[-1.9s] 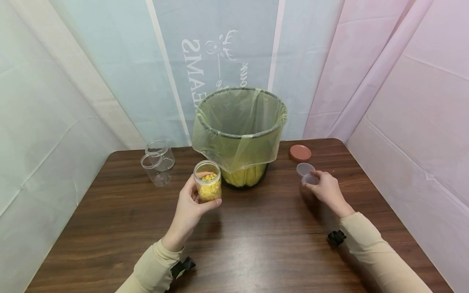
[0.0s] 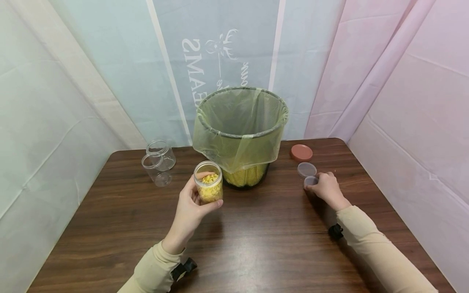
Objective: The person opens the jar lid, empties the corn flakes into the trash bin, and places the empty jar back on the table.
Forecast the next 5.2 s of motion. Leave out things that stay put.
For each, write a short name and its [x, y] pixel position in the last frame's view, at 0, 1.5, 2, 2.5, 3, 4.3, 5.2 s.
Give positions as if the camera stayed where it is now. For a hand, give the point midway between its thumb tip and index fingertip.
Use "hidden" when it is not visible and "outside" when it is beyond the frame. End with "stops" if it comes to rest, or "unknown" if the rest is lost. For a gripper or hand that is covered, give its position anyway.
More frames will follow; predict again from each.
tall clear plastic jar: [210, 183] [209, 173] [210, 162] [207, 146] [203, 132] [211, 110] [214, 111]
left hand: [220, 190] [220, 181] [220, 171] [216, 156] [206, 143] [208, 117] [204, 110]
right hand: [317, 184] [317, 158] [309, 137] [295, 123] [288, 115] stops

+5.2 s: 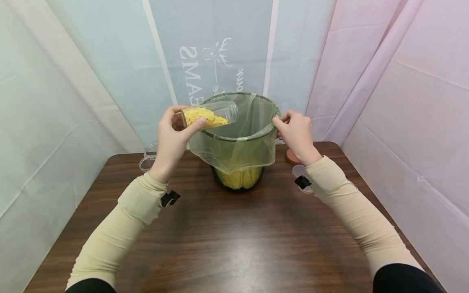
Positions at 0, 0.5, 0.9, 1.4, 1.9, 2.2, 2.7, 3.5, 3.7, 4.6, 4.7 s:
left hand: [200, 114] [199, 107] [198, 108] [196, 109] [197, 112] [197, 113] [197, 114] [199, 113] [199, 112] [194, 103] [194, 102]

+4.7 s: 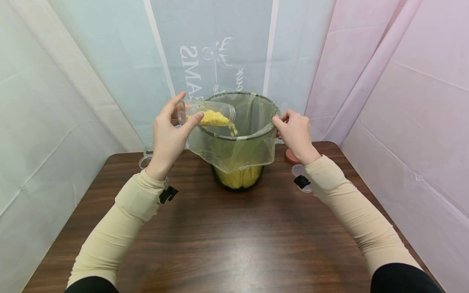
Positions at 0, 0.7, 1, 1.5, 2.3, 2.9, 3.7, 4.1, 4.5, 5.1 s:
left hand: [195, 101] [191, 103] [190, 102] [189, 100] [187, 98] [186, 93] [191, 90] [203, 92] [208, 96] [197, 93]

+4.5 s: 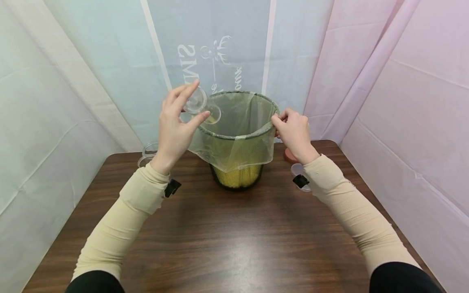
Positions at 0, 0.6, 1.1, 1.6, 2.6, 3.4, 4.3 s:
tall clear plastic jar: [202, 106] [209, 110] [206, 112] [206, 111] [204, 110] [207, 115] [207, 119]
left hand: [206, 95] [195, 92] [203, 99] [199, 96] [195, 95] [194, 108] [198, 128]

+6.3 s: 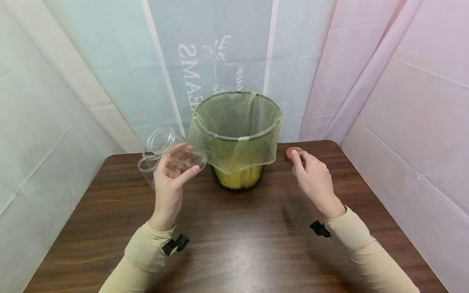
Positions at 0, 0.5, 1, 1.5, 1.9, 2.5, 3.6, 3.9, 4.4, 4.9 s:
tall clear plastic jar: [177, 151] [179, 159] [182, 165] [183, 169] [185, 173] [180, 182] [154, 185] [152, 186] [148, 186] [147, 187]
left hand: [194, 157] [191, 165] [192, 172] [193, 177] [193, 184] [187, 188] [161, 192] [157, 194] [153, 194] [153, 196]
right hand: [298, 156] [295, 165] [292, 173] [288, 181] [289, 185] [294, 187] [305, 189] [308, 189] [314, 191] unknown

